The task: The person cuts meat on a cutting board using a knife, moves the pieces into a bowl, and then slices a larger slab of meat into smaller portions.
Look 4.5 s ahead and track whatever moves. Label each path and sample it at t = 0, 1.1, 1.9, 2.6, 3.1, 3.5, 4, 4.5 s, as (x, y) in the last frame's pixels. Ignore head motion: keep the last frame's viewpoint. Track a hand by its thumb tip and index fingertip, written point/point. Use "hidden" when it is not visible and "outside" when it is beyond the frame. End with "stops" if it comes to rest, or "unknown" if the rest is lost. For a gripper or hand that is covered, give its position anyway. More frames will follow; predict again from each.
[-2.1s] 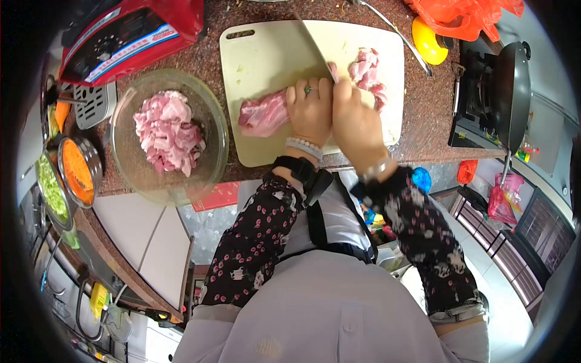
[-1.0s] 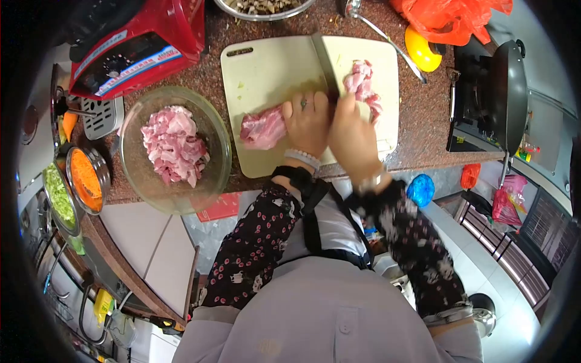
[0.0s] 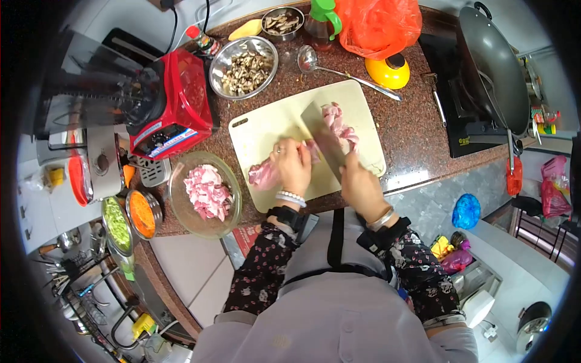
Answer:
steel cleaver: (325, 141) (377, 121) (353, 123) (320, 126) (377, 141) (366, 138) (352, 135) (347, 141)
slab of raw pork: (280, 165) (280, 165) (280, 165) (280, 165) (280, 165) (280, 165) (283, 160) (306, 157)
bunch of sliced pork pieces: (340, 127) (340, 127) (332, 126) (195, 198) hidden hidden hidden hidden
left hand: (302, 147)/(299, 149) (374, 155)/(373, 152) (359, 137)/(345, 117) (225, 185)/(217, 178) (303, 148)/(299, 146) (222, 194)/(217, 191) (309, 156)/(301, 137) (330, 141)/(324, 134)
right hand: (343, 171)/(350, 165) (377, 149)/(389, 145) (364, 152)/(367, 154) (345, 148)/(353, 146) (391, 164)/(396, 161) (386, 159)/(390, 155) (375, 165)/(377, 156) (368, 176)/(374, 162)

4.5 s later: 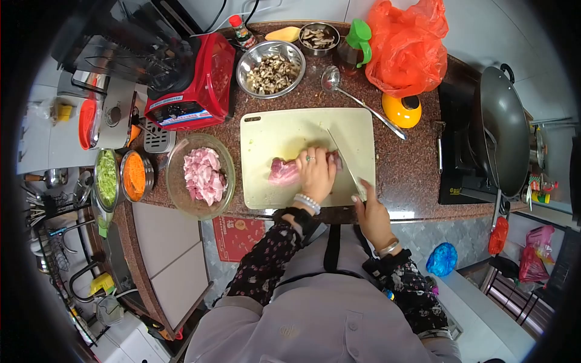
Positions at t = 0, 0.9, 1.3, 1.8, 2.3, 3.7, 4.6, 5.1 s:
steel cleaver: (346, 163) (336, 161) (348, 178) (337, 154) (330, 139) (354, 131) (344, 177) (337, 164)
right hand: (357, 200)/(365, 189) (342, 204)/(353, 203) (349, 219)/(361, 224) (344, 194)/(355, 194) (331, 165)/(345, 169) (362, 172)/(372, 178) (356, 213)/(367, 214) (345, 207)/(357, 211)

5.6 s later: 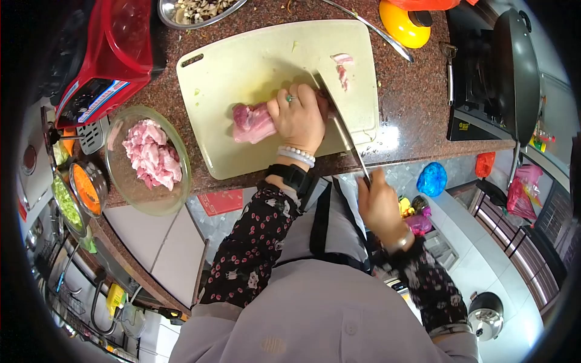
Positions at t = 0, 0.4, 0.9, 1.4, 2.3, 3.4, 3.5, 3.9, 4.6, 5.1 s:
steel cleaver: (340, 123) (334, 118) (359, 79) (385, 109) (335, 114) (316, 79) (335, 68) (327, 115) (298, 68) (340, 65)
slab of raw pork: (274, 115) (275, 117) (284, 118) (292, 120) (276, 117) (276, 118) (278, 118) (274, 118) (271, 118) (279, 118)
left hand: (312, 97)/(308, 94) (309, 97)/(306, 94) (319, 136)/(313, 128) (321, 105)/(318, 103) (316, 103)/(309, 102) (313, 102)/(305, 103) (311, 104)/(306, 105) (309, 101)/(303, 97) (305, 101)/(303, 97) (310, 103)/(304, 105)
right hand: (355, 179)/(370, 177) (357, 170)/(370, 167) (381, 141)/(389, 149) (396, 171)/(401, 176) (352, 174)/(365, 177) (344, 133)/(358, 140) (356, 120)/(368, 129) (345, 177)/(361, 180) (322, 119)/(339, 123) (353, 120)/(366, 130)

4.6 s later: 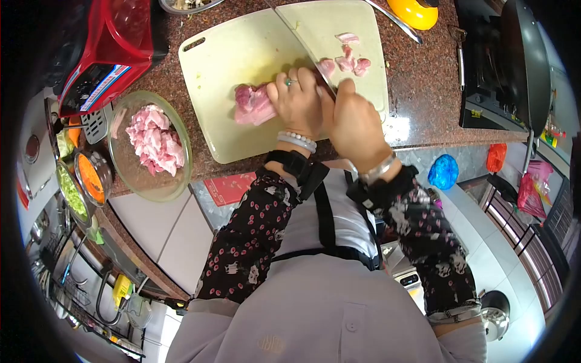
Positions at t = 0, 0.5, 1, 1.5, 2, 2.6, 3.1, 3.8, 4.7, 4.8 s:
steel cleaver: (300, 45) (344, 41) (334, 99) (310, 70) (294, 51) (342, 57) (343, 100) (322, 74) (330, 102) (329, 99)
left hand: (310, 80)/(307, 75) (314, 81)/(309, 83) (314, 78)/(306, 76) (310, 81)/(302, 78) (307, 77)/(300, 75) (291, 107)/(273, 88) (312, 83)/(304, 81) (308, 81)/(299, 80) (305, 79)/(295, 76) (306, 80)/(296, 76)
right hand: (327, 98)/(346, 102) (360, 97)/(375, 109) (354, 159)/(368, 161) (337, 128)/(357, 134) (322, 98)/(344, 101) (369, 114)/(379, 112) (358, 165)/(370, 161) (347, 138)/(358, 136) (364, 158)/(368, 153) (358, 154)/(366, 154)

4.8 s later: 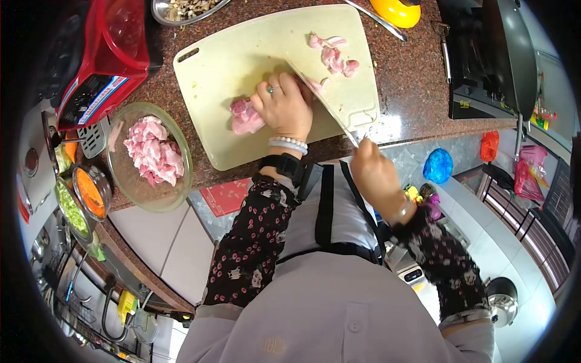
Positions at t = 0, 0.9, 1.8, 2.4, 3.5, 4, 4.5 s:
steel cleaver: (321, 101) (321, 106) (318, 55) (280, 47) (319, 101) (316, 58) (273, 66)
left hand: (299, 84)/(289, 81) (296, 85)/(289, 84) (293, 86)/(287, 90) (291, 87)/(285, 89) (295, 86)/(286, 86) (287, 91)/(282, 93) (286, 89)/(278, 86)
right hand: (353, 151)/(361, 151) (347, 160)/(356, 155) (356, 110)/(367, 111) (314, 91)/(326, 85) (345, 155)/(353, 143) (348, 115)/(357, 115) (312, 119)/(318, 108)

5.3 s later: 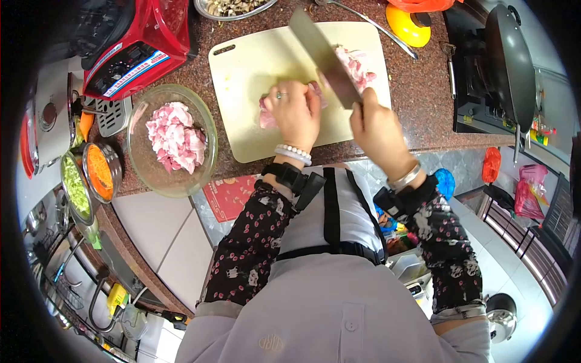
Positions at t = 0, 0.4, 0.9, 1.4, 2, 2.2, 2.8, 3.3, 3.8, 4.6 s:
steel cleaver: (325, 60) (334, 104) (307, 76) (309, 71) (307, 86) (322, 98) (304, 73) (300, 74) (325, 110) (305, 92)
left hand: (310, 93)/(306, 93) (313, 89)/(306, 90) (313, 92)/(305, 89) (309, 93)/(305, 94) (310, 94)/(301, 90) (311, 96)/(302, 93) (304, 93)/(300, 94) (305, 96)/(297, 93) (307, 98)/(298, 94) (298, 96)/(292, 94)
right hand: (356, 106)/(365, 104) (355, 152)/(365, 144) (343, 127)/(349, 120) (340, 121)/(348, 117) (340, 137)/(347, 132) (350, 148)/(358, 139) (334, 122)/(343, 118) (331, 133)/(340, 123) (350, 156)/(360, 152) (333, 146)/(341, 142)

